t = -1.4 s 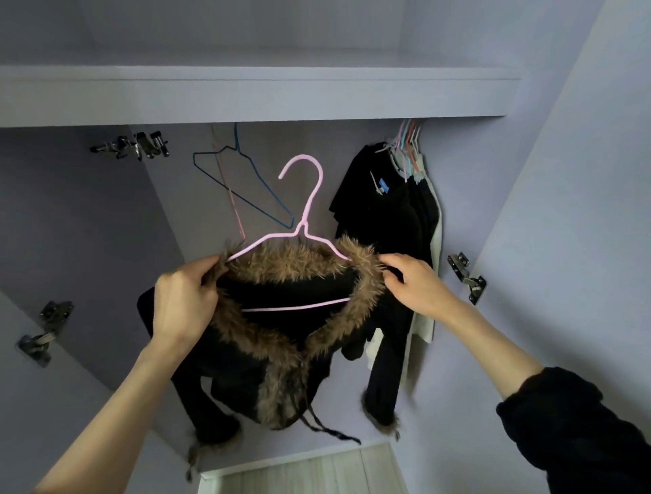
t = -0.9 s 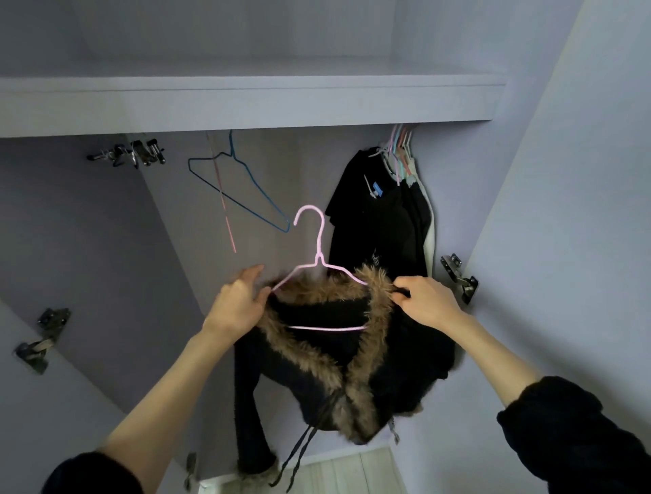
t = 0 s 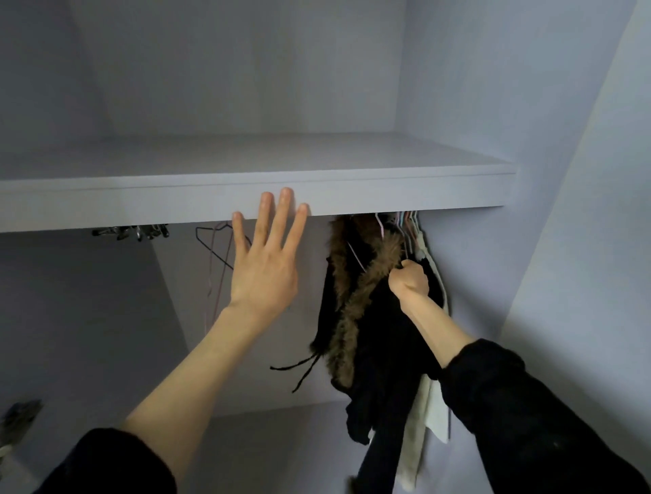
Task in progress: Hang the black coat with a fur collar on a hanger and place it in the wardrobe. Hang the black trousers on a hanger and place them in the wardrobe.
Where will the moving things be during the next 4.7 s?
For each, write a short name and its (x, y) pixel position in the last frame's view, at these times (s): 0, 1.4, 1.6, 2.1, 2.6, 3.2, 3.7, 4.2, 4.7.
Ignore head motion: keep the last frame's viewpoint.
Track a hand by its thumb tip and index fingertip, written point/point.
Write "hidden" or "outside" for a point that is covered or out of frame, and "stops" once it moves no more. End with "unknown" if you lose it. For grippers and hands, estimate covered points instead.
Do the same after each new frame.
black coat with fur collar: (371, 326) (386, 376) stops
light pink plastic hanger: (381, 232) (388, 246) stops
left hand: (285, 257)/(297, 199) (448, 438)/(455, 394) outside unknown
right hand: (398, 271)/(403, 259) (521, 462)/(515, 431) outside unknown

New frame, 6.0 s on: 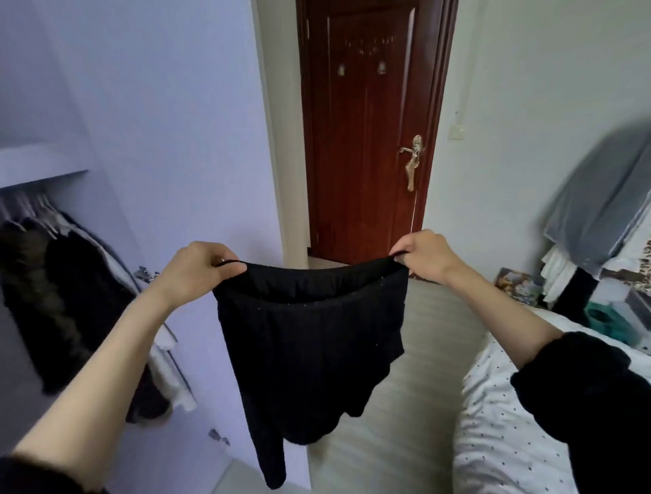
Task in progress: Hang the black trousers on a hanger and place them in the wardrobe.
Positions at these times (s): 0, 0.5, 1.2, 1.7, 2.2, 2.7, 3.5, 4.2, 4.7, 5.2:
black garment (trousers): (310, 351) (225, 420) (85, 480) outside outside outside outside outside outside outside
left hand: (245, 264)/(242, 271) (113, 341)/(115, 343) outside (33, 409)/(17, 395) outside outside outside outside outside outside
right hand: (398, 255)/(386, 256) (288, 265)/(278, 264) (177, 289)/(178, 289) (49, 363)/(38, 363) (112, 311)/(108, 319) outside (108, 344)/(105, 342) outside outside outside

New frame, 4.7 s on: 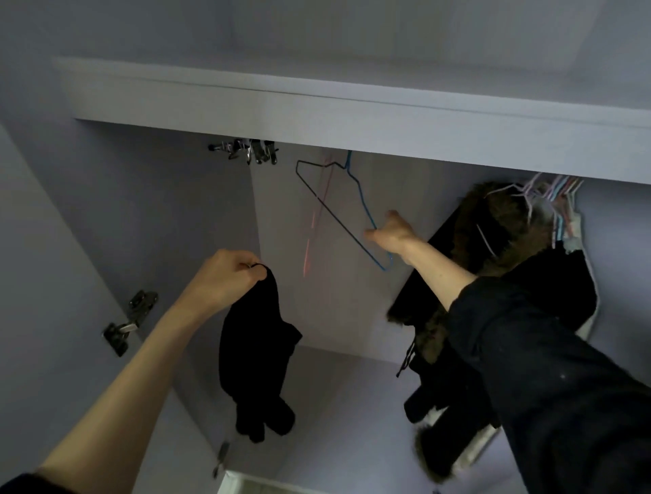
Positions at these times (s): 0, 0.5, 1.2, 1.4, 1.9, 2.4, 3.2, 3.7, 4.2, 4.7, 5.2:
black garment (trousers): (256, 351) (254, 385) (272, 382) (265, 378) (268, 408) (336, 469) outside outside (291, 476) (321, 464) (301, 491)
blue hanger: (344, 199) (345, 200) (373, 208) (380, 224) (427, 307) (446, 383) (429, 360) (419, 320) (353, 373) (340, 384) (346, 372)
left hand: (258, 271)/(264, 281) (252, 275)/(254, 286) (267, 276)/(272, 284) (265, 281)/(270, 290) (285, 303)/(286, 311) (322, 346)/(327, 342) (323, 354)/(336, 359) (282, 339)/(290, 352) (197, 336)/(205, 339) (192, 328)/(207, 328) (269, 362)/(269, 362)
right hand: (362, 229)/(386, 214) (372, 226)/(358, 216) (396, 236)/(382, 226) (406, 253)/(393, 247) (437, 333)/(455, 377) (499, 366)/(475, 374) (463, 372)/(463, 394) (434, 335)/(439, 356) (369, 344)/(373, 387) (341, 345)/(380, 378) (341, 320)/(353, 348)

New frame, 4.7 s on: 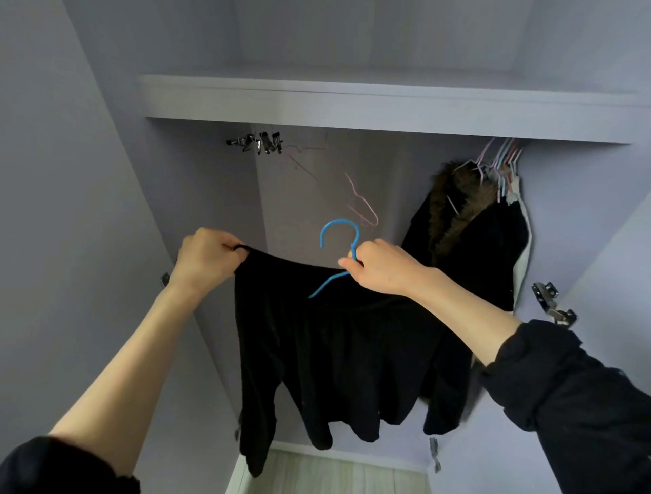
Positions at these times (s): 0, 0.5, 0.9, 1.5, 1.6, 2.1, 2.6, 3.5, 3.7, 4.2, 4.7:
black garment (trousers): (331, 351) (318, 366) (312, 361) (327, 342) (331, 340) (394, 356) (457, 311) (428, 239) (435, 243) stops
blue hanger: (341, 276) (344, 271) (327, 256) (327, 252) (331, 252) (383, 268) (454, 223) (467, 183) (476, 185) stops
left hand: (240, 248)/(249, 250) (292, 269)/(292, 274) (268, 247)/(271, 243) (265, 254)/(270, 250) (270, 254)/(275, 250) (327, 283)/(325, 278) (376, 206)/(392, 175) (371, 169)/(411, 122) (372, 169)/(410, 123) (399, 202)/(411, 156) (464, 386)/(471, 357)
right hand: (340, 256)/(367, 273) (339, 237)/(348, 261) (368, 276)/(365, 263) (408, 269)/(405, 255) (411, 258)/(409, 248) (462, 260)/(461, 262) (506, 244)/(508, 248) (473, 207)/(480, 209) (483, 212)/(492, 215) (482, 224)/(494, 217) (527, 403)/(516, 392)

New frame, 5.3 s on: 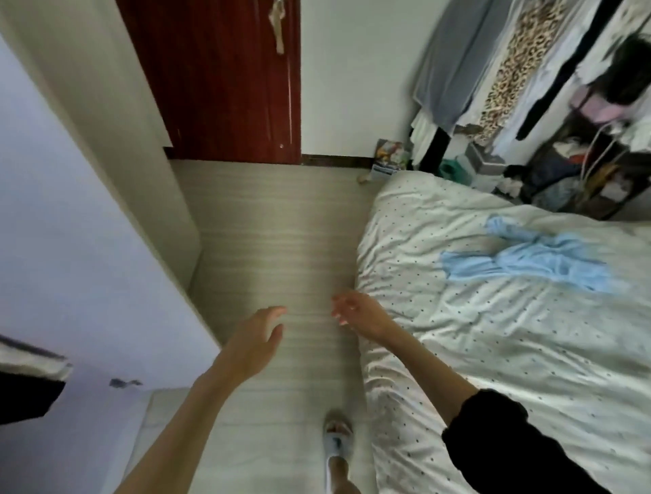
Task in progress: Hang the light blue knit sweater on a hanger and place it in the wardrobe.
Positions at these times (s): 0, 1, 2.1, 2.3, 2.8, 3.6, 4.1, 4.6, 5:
light blue knit sweater: (534, 260) (534, 260) (535, 225) (531, 217) (436, 181) (110, 340) outside outside outside
left hand: (281, 322)/(285, 305) (481, 273)/(483, 269) (515, 193)/(524, 194) (538, 157)/(553, 149) (415, 84)/(420, 62) outside unknown
right hand: (339, 304)/(334, 302) (545, 264)/(553, 243) (548, 228)/(551, 225) (533, 182)/(542, 163) (437, 88)/(433, 103) outside/(12, 179) outside outside outside

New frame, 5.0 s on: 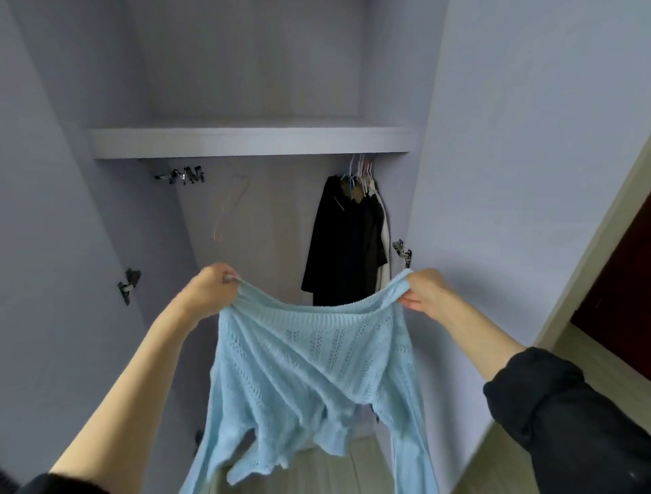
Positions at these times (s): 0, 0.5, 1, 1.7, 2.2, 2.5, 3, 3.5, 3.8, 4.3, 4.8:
light blue knit sweater: (315, 372) (333, 351) (324, 354) (339, 360) (322, 349) (291, 352) (242, 298) (199, 243) (197, 241) (221, 264) (247, 280)
thin pink hanger with metal hook: (231, 204) (231, 204) (231, 204) (231, 204) (231, 204) (231, 204) (231, 204) (234, 195) (243, 189) (245, 204) (265, 222)
left hand: (230, 280)/(239, 280) (321, 268)/(309, 280) (271, 231)/(275, 233) (286, 246)/(286, 256) (193, 252)/(200, 248) (188, 298)/(184, 307) (192, 249)/(198, 248) (186, 219)/(191, 221) (178, 217)/(183, 218) (193, 233)/(199, 235) (212, 239)/(218, 239)
right hand: (405, 289)/(396, 285) (308, 236)/(310, 236) (371, 264)/(366, 261) (329, 259)/(322, 262) (400, 282)/(390, 286) (367, 260)/(356, 264) (296, 261)/(294, 263) (231, 200)/(237, 205) (249, 198)/(240, 192) (267, 216)/(277, 230) (288, 222)/(287, 238)

